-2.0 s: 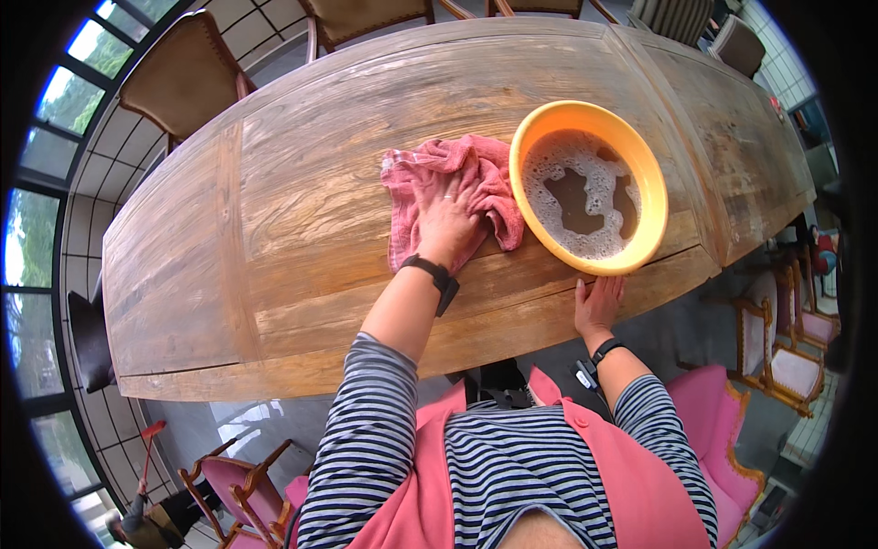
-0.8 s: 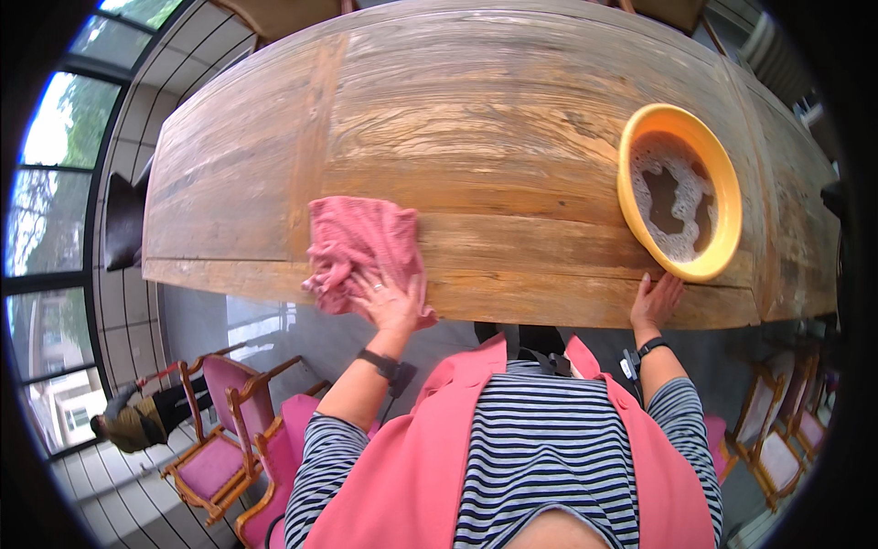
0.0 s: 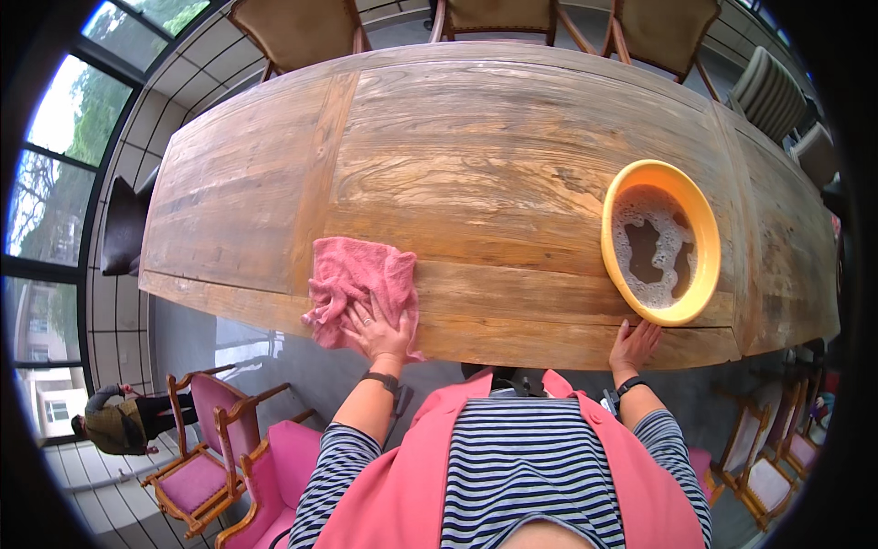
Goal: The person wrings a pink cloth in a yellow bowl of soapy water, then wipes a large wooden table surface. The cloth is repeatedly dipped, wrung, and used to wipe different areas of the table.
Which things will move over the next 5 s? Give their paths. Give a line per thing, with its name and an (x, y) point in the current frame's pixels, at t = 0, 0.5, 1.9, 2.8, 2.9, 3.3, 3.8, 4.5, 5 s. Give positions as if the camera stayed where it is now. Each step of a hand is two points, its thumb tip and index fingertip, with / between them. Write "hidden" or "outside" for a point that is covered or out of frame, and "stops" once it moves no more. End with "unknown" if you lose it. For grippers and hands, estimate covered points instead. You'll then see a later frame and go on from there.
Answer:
pink cloth: (362, 292) (358, 290) (427, 110) (441, 86) (395, 93) (336, 154) (353, 285) (456, 206) (351, 163)
left hand: (405, 313)/(369, 291) (396, 309)/(364, 289) (466, 100)/(439, 88) (446, 100)/(440, 81) (402, 106)/(391, 88) (350, 170)/(332, 155) (387, 323)/(363, 296) (491, 236)/(489, 203) (362, 179)/(347, 157)
right hand: (627, 321)/(651, 314) (618, 320)/(647, 312) (553, 312)/(570, 275) (557, 311)/(572, 275) (558, 309)/(573, 273) (558, 300)/(572, 266) (554, 282)/(569, 252) (566, 295)/(577, 262) (571, 297)/(581, 264)

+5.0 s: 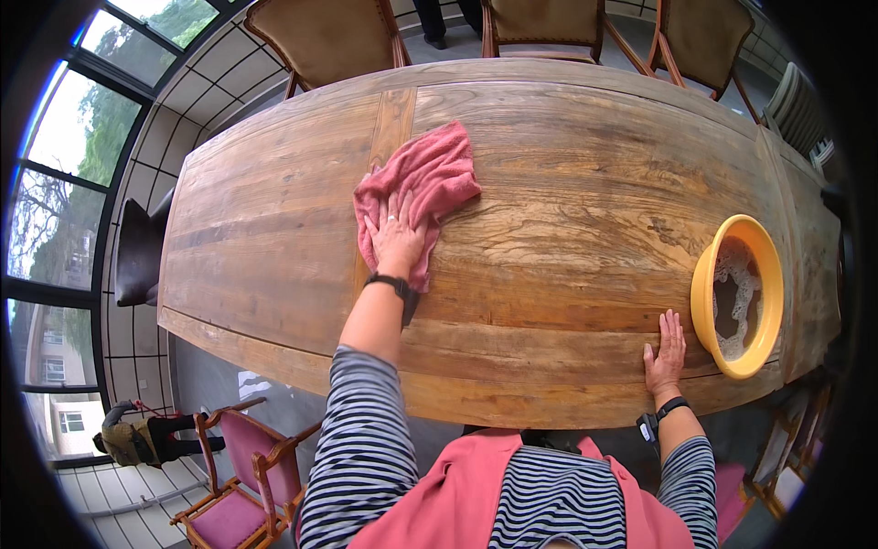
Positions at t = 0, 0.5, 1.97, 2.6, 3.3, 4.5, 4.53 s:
pink cloth: (414, 199) (411, 336) (363, 199) (392, 312) (515, 359) (270, 294) (266, 288)
left hand: (430, 219)/(408, 192) (434, 383)/(414, 353) (377, 200)/(359, 179) (443, 322)/(405, 304) (511, 399)/(509, 363) (272, 297)/(253, 291) (268, 294)/(251, 290)

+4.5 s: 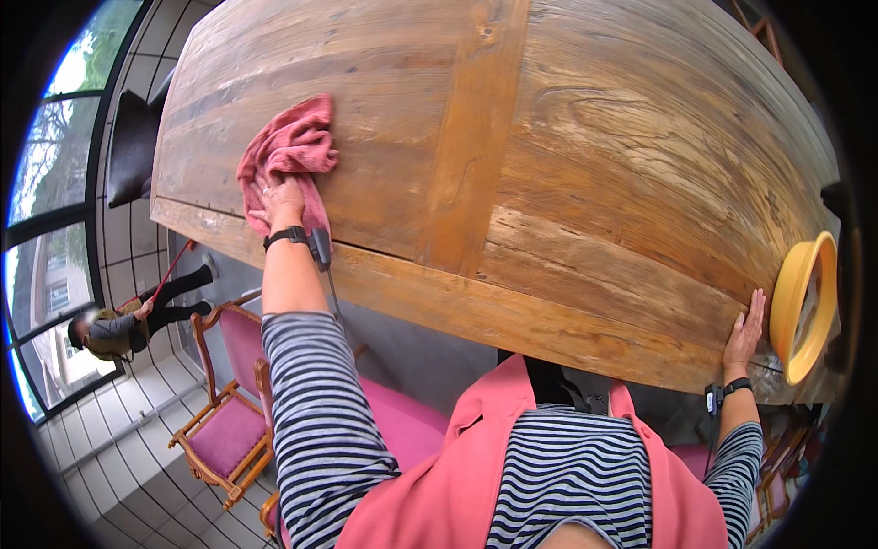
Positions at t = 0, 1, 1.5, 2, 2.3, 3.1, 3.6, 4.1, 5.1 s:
pink cloth: (287, 159) (672, 285) (699, 289) (708, 327) (738, 350) (749, 352) (734, 350) (755, 359) (806, 308)
left hand: (289, 167)/(265, 163) (665, 357)/(685, 309) (688, 355)/(707, 307) (686, 380)/(712, 349) (721, 381)/(743, 362) (730, 380)/(749, 364) (718, 380)/(732, 361) (741, 386)/(755, 368) (810, 320)/(815, 297)
right hand: (744, 314)/(757, 289) (731, 302)/(745, 281) (673, 443)/(689, 436) (570, 480)/(565, 475) (585, 481)/(584, 475) (613, 477)/(609, 473) (668, 475)/(663, 473) (716, 454)/(714, 452) (802, 371)/(813, 364)

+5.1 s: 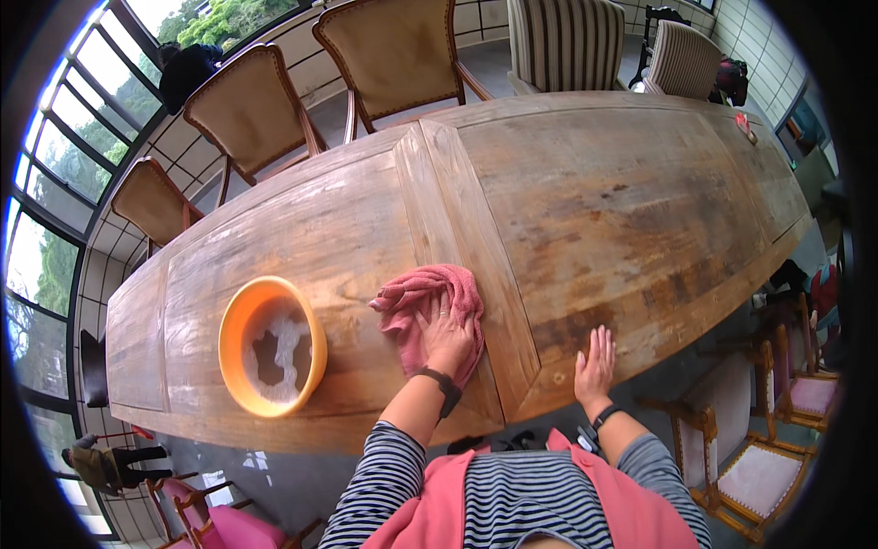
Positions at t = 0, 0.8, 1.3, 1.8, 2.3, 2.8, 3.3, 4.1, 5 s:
pink cloth: (432, 316) (400, 178) (428, 149) (477, 211) (509, 363) (509, 336) (413, 249) (338, 261) (381, 171)
left hand: (474, 314)/(455, 287) (434, 167)/(417, 154) (459, 146)/(451, 134) (506, 236)/(502, 214) (540, 415)/(545, 382) (533, 348)/(523, 315) (408, 258)/(396, 243) (355, 251)/(320, 253) (402, 171)/(393, 154)
right hand: (582, 355)/(596, 330) (591, 377)/(604, 347) (587, 381)/(602, 349) (583, 369)/(598, 339) (574, 351)/(588, 324) (575, 345)/(591, 324) unknown

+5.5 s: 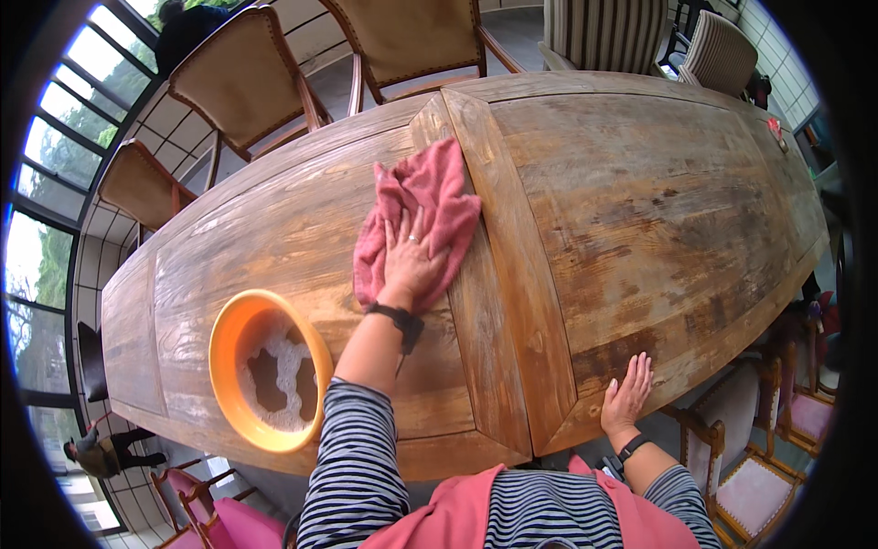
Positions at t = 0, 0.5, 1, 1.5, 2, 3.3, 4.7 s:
pink cloth: (416, 229) (466, 363) (505, 405) (619, 363) (604, 348) (655, 211) (695, 300)
left hand: (448, 251)/(438, 220) (496, 389)/(495, 367) (435, 386)/(497, 365) (585, 355)/(573, 326) (447, 367)/(436, 338) (448, 387)/(435, 356) (444, 375)/(436, 345)
right hand: (616, 383)/(637, 356) (603, 363)/(627, 340) (621, 417)/(621, 408) (624, 434)/(622, 427) (575, 376)/(597, 339) (641, 204)/(662, 190) (684, 296)/(704, 287)

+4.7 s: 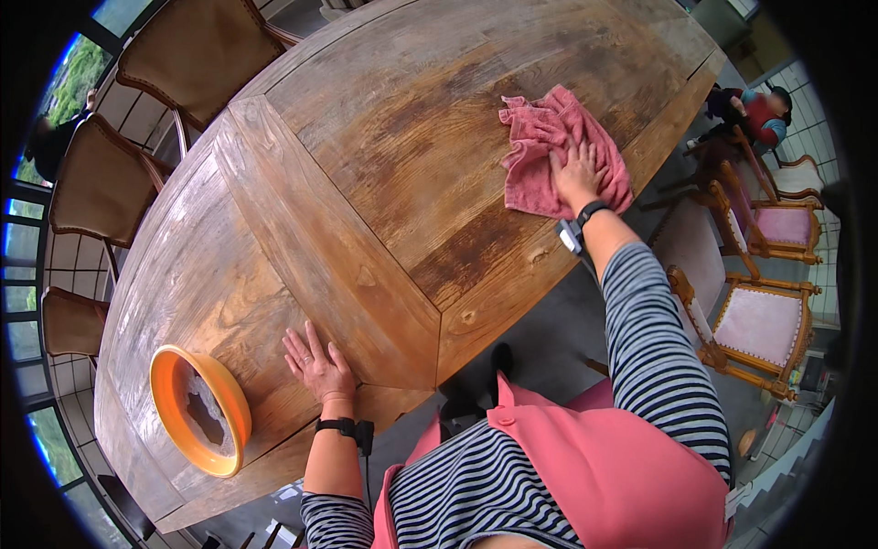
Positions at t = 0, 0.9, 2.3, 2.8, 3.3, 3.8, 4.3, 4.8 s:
pink cloth: (562, 156) (448, 301) (574, 192) (561, 172) (521, 66) (357, 108) (383, 78) (557, 31)
left hand: (329, 346)/(306, 323) (325, 330)/(303, 310) (318, 346)/(295, 327) (414, 221)/(385, 197) (416, 234)/(382, 208) (424, 236)/(389, 209) (417, 243)/(383, 215) (406, 244)/(371, 219)
right hand: (547, 158)/(569, 139) (441, 331)/(447, 294) (563, 228)/(568, 191) (534, 178)/(543, 139) (495, 57)/(503, 38) (333, 150)/(317, 124) (376, 77)/(366, 63) (553, 22)/(561, 16)

